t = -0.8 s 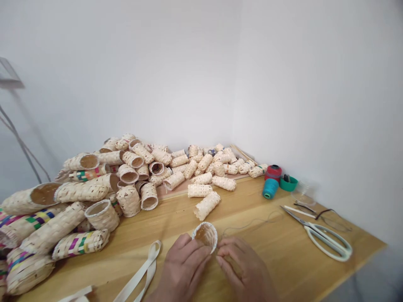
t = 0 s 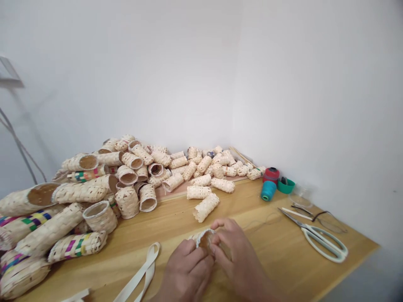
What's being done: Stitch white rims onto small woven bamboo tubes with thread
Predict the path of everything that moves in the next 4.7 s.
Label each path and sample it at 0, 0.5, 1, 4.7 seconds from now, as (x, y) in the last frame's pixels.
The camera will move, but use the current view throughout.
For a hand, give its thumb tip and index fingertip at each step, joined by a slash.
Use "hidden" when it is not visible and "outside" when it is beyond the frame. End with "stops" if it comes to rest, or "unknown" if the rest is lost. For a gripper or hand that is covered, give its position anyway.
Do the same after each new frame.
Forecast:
woven bamboo tube with white rim: (204, 242) (200, 273) (203, 282) (214, 272)
needle with thin thread: (210, 239) (267, 196) (301, 204) (227, 261)
left hand: (214, 265)/(219, 268) (198, 249)/(199, 258) (204, 255)/(207, 260) (216, 278)/(218, 244)
right hand: (216, 242)/(215, 251) (274, 193)/(275, 204) (303, 207)/(302, 210) (224, 268)/(227, 282)

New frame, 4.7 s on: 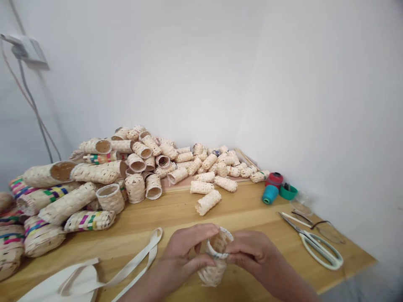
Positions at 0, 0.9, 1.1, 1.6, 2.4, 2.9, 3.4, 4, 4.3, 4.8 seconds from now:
woven bamboo tube with white rim: (215, 258) (204, 249) (204, 251) (211, 266) (198, 265) (204, 264) (203, 265) (205, 262) (196, 227) (195, 221)
needle with thin thread: (227, 250) (220, 236) (229, 227) (247, 208) (217, 242) (215, 225) (245, 212) (242, 217) (270, 225) (257, 216)
left hand: (216, 263)/(221, 234) (211, 247)/(208, 253) (212, 251)/(211, 256) (220, 270)/(211, 276) (208, 253)/(201, 258) (208, 251)/(204, 257) (209, 254)/(205, 259) (210, 253)/(206, 259) (199, 229)/(200, 231) (195, 228)/(197, 227)
right hand: (225, 255)/(225, 268) (224, 248)/(219, 239) (231, 231)/(231, 250) (250, 199)/(248, 210) (220, 241)/(213, 234) (218, 228)/(222, 243) (248, 204)/(253, 221) (242, 212)/(248, 226) (275, 219)/(274, 231) (263, 218)/(256, 218)

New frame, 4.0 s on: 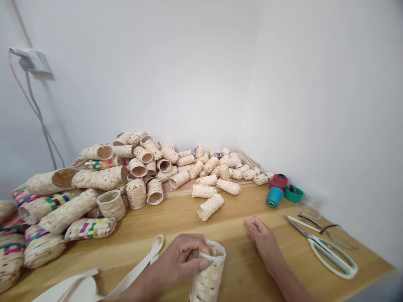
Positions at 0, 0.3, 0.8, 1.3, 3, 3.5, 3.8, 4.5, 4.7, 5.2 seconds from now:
woven bamboo tube with white rim: (207, 273) (197, 234) (196, 227) (199, 231) (217, 242) (262, 255) (273, 252) (264, 232) (275, 229) (272, 231)
needle with thin thread: (246, 222) (276, 232) (261, 221) (241, 220) (391, 253) (282, 257) (308, 254) (292, 240) (302, 239) (297, 242)
left hand: (213, 264)/(209, 270) (201, 236)/(202, 239) (197, 236)/(199, 234) (201, 238)/(203, 239) (211, 239)/(209, 226) (234, 238)/(218, 201) (227, 234)/(210, 200) (209, 219)/(243, 230) (207, 218)/(238, 223) (201, 214)/(229, 216)
right hand: (246, 218)/(252, 232) (281, 225)/(280, 238) (267, 223)/(260, 223) (239, 230)/(240, 226) outside/(383, 252) (279, 259)/(282, 270) (304, 253)/(302, 270) (296, 235)/(290, 249) (304, 234)/(299, 246) (299, 238)/(293, 249)

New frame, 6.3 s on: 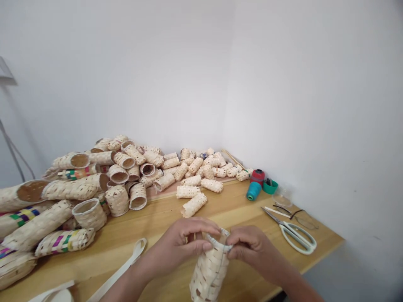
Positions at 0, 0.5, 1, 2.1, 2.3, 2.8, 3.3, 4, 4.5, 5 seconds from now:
woven bamboo tube with white rim: (210, 268) (178, 226) (177, 245) (175, 247) (175, 246) (177, 232) (179, 236) (180, 237) (163, 233) (167, 239)
needle with thin thread: (228, 247) (243, 251) (256, 256) (184, 235) (183, 234) (188, 241) (186, 232) (194, 197) (218, 214) (238, 229)
left hand: (217, 246)/(224, 239) (179, 224)/(179, 228) (177, 233)/(179, 236) (176, 235)/(178, 238) (176, 235)/(179, 239) (178, 243)/(184, 244) (181, 247)/(188, 246) (178, 249)/(187, 248) (165, 227)/(172, 230) (166, 227)/(172, 231)

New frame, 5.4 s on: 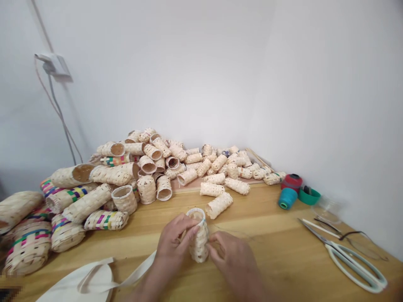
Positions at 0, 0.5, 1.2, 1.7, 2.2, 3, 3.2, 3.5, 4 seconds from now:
woven bamboo tube with white rim: (198, 236) (197, 231) (199, 234) (200, 233) (202, 236) (196, 227) (197, 227) (195, 226) (196, 230)
needle with thin thread: (208, 242) (213, 251) (227, 259) (225, 249) (214, 243) (225, 263) (217, 269) (216, 276) (225, 274)
left hand: (198, 226)/(204, 228) (193, 222)/(197, 223) (192, 219)/(194, 221) (191, 222)/(193, 223) (196, 229)/(201, 228) (185, 214)/(185, 215) (188, 215)/(188, 215) (185, 214)/(185, 213) (184, 213)/(184, 215)
right hand: (212, 245)/(210, 250) (214, 251)/(216, 258) (228, 263)/(232, 271) (226, 250)/(230, 261) (217, 249)/(216, 253) (228, 266)/(227, 271) (222, 275)/(219, 277) (221, 281)/(217, 284) (230, 278)/(225, 282)

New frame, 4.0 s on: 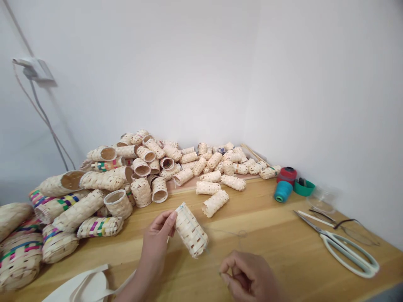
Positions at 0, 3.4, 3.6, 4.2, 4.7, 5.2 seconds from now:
woven bamboo tube with white rim: (191, 230) (192, 255) stops
needle with thin thread: (221, 272) hidden (233, 234) (220, 237) (211, 239) (255, 227)
left hand: (177, 214)/(178, 216) (186, 221)/(186, 225) (188, 222)/(188, 227) (194, 225)/(196, 233) stops

